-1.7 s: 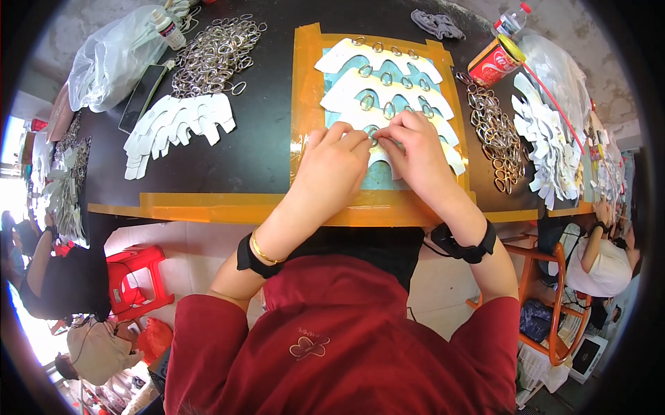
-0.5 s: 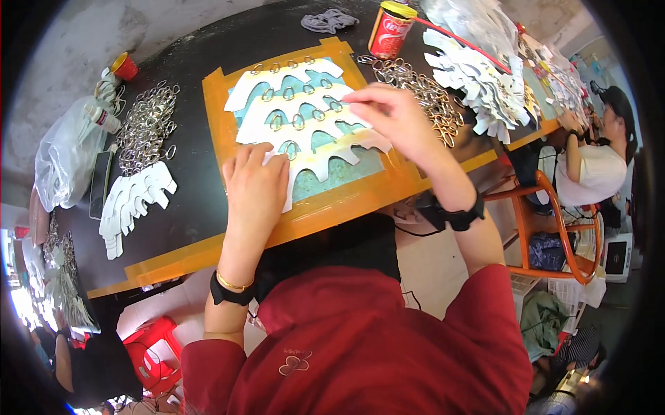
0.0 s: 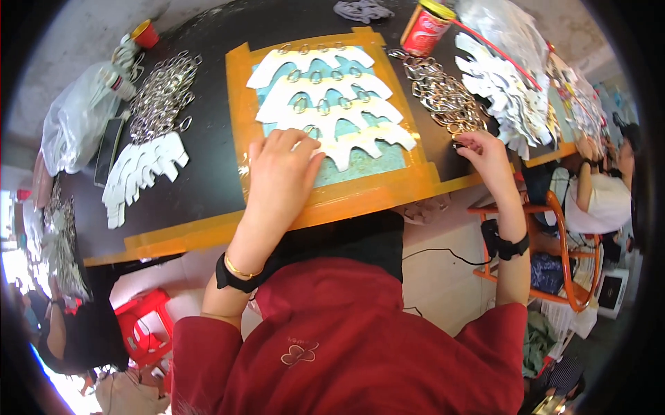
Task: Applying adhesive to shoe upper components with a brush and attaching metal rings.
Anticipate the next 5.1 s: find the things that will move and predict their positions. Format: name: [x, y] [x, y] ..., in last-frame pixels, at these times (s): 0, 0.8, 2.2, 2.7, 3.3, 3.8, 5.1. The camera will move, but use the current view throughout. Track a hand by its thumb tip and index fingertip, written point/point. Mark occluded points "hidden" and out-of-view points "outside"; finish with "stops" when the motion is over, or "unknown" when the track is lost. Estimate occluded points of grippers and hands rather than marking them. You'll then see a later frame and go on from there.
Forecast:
oval metal ring: [457, 143] [347, 127] [340, 138] [333, 138] stops
oval metal ring: [185, 123] [185, 123] [185, 123] [185, 123] [197, 119] [189, 104] [358, 130]
left hand: [317, 156]/[315, 146] [323, 164]/[325, 153] [319, 163]/[333, 147] [330, 164]/[336, 141] [291, 204]/[293, 191] [283, 209]/[285, 195] [335, 157]/[350, 134]
right hand: [460, 152]/[459, 137] [347, 116]/[345, 116] [337, 132]/[343, 128] [342, 93]/[335, 92] [200, 111]/[203, 111] [199, 97]/[200, 94] [356, 121]/[352, 122]

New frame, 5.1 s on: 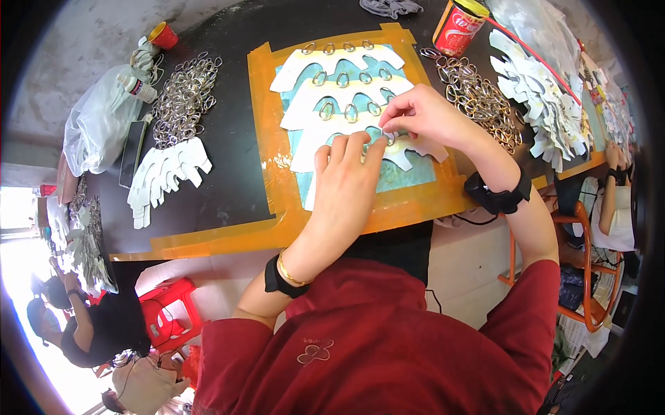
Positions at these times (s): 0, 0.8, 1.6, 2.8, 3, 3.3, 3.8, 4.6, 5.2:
oval metal ring: hidden hidden hidden [202, 109] [238, 156] [355, 165] [416, 117] [403, 131] [401, 133]
left hand: [365, 166]/[380, 142] [374, 166]/[383, 151] [383, 162]/[390, 146] [267, 195]/[255, 166] [232, 182]/[257, 152] [350, 168]/[369, 169] [397, 140]/[398, 128] [384, 163]/[404, 140] [393, 165]/[402, 146]
right hand: [387, 127]/[384, 128] [388, 135]/[385, 130] [400, 101]/[393, 103] [202, 108]/[204, 103] [249, 169]/[252, 162] [378, 179]/[370, 170] [420, 111]/[417, 112] [406, 126]/[410, 130] [405, 131]/[410, 132]

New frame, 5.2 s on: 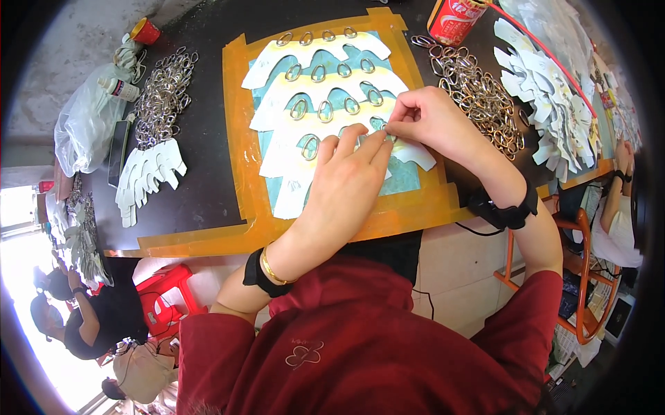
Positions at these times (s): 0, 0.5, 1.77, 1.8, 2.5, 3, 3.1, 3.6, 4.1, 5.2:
white shoe upper piece with rings: [314, 47] [314, 47] [324, 37] [325, 36] [414, 9] [288, 225] [279, 225] [286, 223] [292, 228] [293, 232]
left hand: [375, 167]/[385, 146] [383, 159]/[388, 145] [286, 20]/[284, 28] [287, 13]/[287, 22] outside/[403, 5] [228, 206]/[227, 205] [225, 203]/[218, 196] [317, 257]/[331, 257] [331, 245]/[347, 242] [333, 247]/[338, 246]
right hand: [390, 129]/[397, 129] [410, 76]/[408, 104] [449, 205]/[429, 206] [447, 205]/[428, 205] [453, 196]/[417, 175] [363, 253]/[370, 210] [352, 250]/[361, 206] [354, 276]/[373, 229] [353, 280]/[365, 251] [364, 264]/[388, 221]

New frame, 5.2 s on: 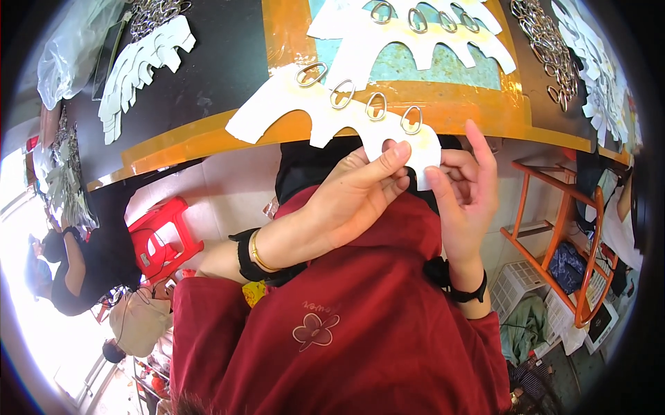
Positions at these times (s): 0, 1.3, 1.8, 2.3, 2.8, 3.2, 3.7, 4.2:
white shoe upper piece with rings: [346, 116] [366, 116] stops
left hand: [397, 143]/[399, 146] [418, 149]/[425, 147] [454, 242]/[456, 229] [455, 208]/[471, 195] [433, 212]/[448, 205] [424, 218]/[436, 215] [426, 227]/[442, 220] [406, 214]/[420, 193]
right hand: [429, 173]/[464, 121] [493, 139]/[480, 121] [491, 166]/[488, 160] [472, 200]/[479, 184] [453, 203]/[464, 190] [447, 208]/[455, 195] [445, 217]/[454, 207] [459, 169]/[473, 122]

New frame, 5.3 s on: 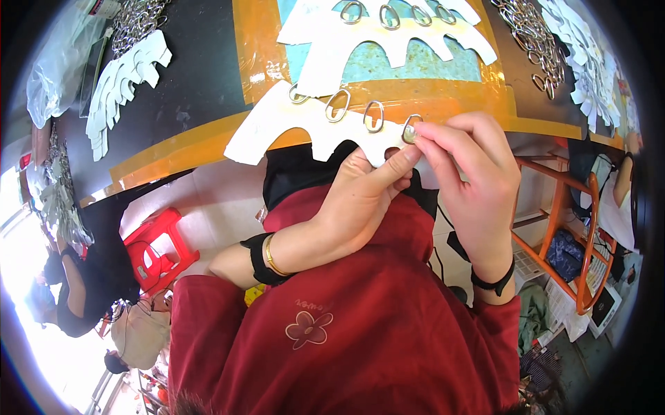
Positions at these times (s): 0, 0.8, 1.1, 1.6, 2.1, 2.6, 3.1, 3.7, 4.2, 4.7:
white shoe upper piece with rings: [348, 128] [363, 117] [324, 117] [317, 118] [322, 116] [318, 118] [313, 118] [307, 117] [405, 126] [403, 135]
left hand: [409, 149]/[410, 143] [436, 214]/[445, 200] [419, 125]/[430, 92] [417, 119]/[422, 73] [423, 115]/[427, 75] [414, 113]/[423, 70] [405, 106]/[442, 62] [407, 95]/[441, 68] [412, 100]/[421, 90] [420, 108]/[421, 100]
right hand: [425, 144]/[427, 129] [434, 99]/[440, 97] [429, 101]/[437, 93] [436, 110]/[444, 100] [436, 103]/[441, 95] [431, 117]/[437, 103] [437, 122]/[436, 111] [445, 131]/[440, 117] [432, 132]/[435, 118] [431, 134]/[438, 123]

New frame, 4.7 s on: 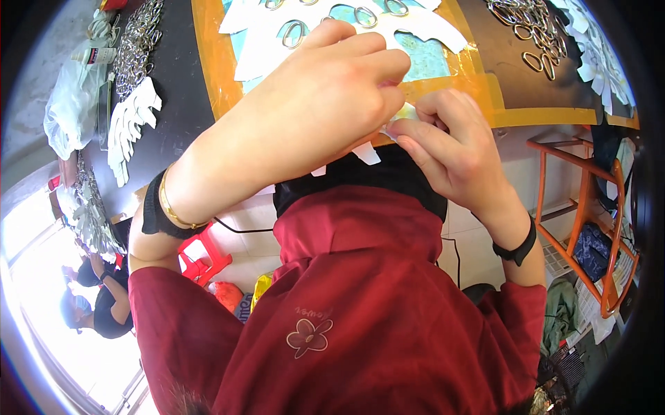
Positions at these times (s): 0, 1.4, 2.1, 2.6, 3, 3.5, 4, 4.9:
white shoe upper piece with rings: [364, 149] [323, 131] [356, 131] [338, 131] [330, 131] [325, 129] [330, 139] [319, 132]
left hand: [379, 119]/[375, 111] [351, 172]/[365, 135] [349, 144]/[371, 125] [361, 172]/[376, 147] [360, 180]/[366, 138] [358, 174]/[379, 131] [365, 172]/[379, 138] [363, 162]/[376, 135]
right hand: [400, 143]/[405, 131] [402, 148]/[402, 133] [402, 149]/[401, 133] [401, 145]/[398, 131] [400, 152]/[397, 134] [416, 146]/[416, 130] [414, 115]/[424, 111] [400, 121]/[407, 116]

